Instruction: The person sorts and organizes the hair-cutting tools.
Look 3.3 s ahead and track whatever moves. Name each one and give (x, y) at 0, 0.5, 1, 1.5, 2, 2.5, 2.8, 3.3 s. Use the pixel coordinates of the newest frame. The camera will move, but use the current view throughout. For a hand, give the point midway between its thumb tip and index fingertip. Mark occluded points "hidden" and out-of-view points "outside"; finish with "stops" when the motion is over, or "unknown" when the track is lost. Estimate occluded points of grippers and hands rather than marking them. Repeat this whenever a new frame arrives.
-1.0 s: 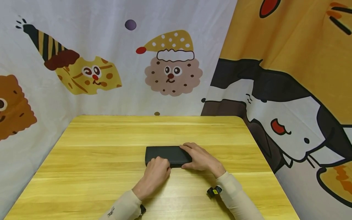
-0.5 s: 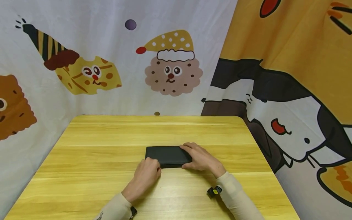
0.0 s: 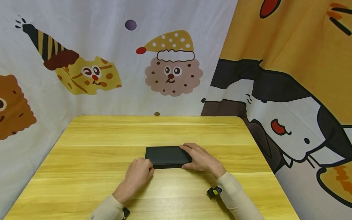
left hand: (150, 173) (146, 171) (145, 166) (143, 161) (143, 158) (142, 156) (140, 155) (141, 152)

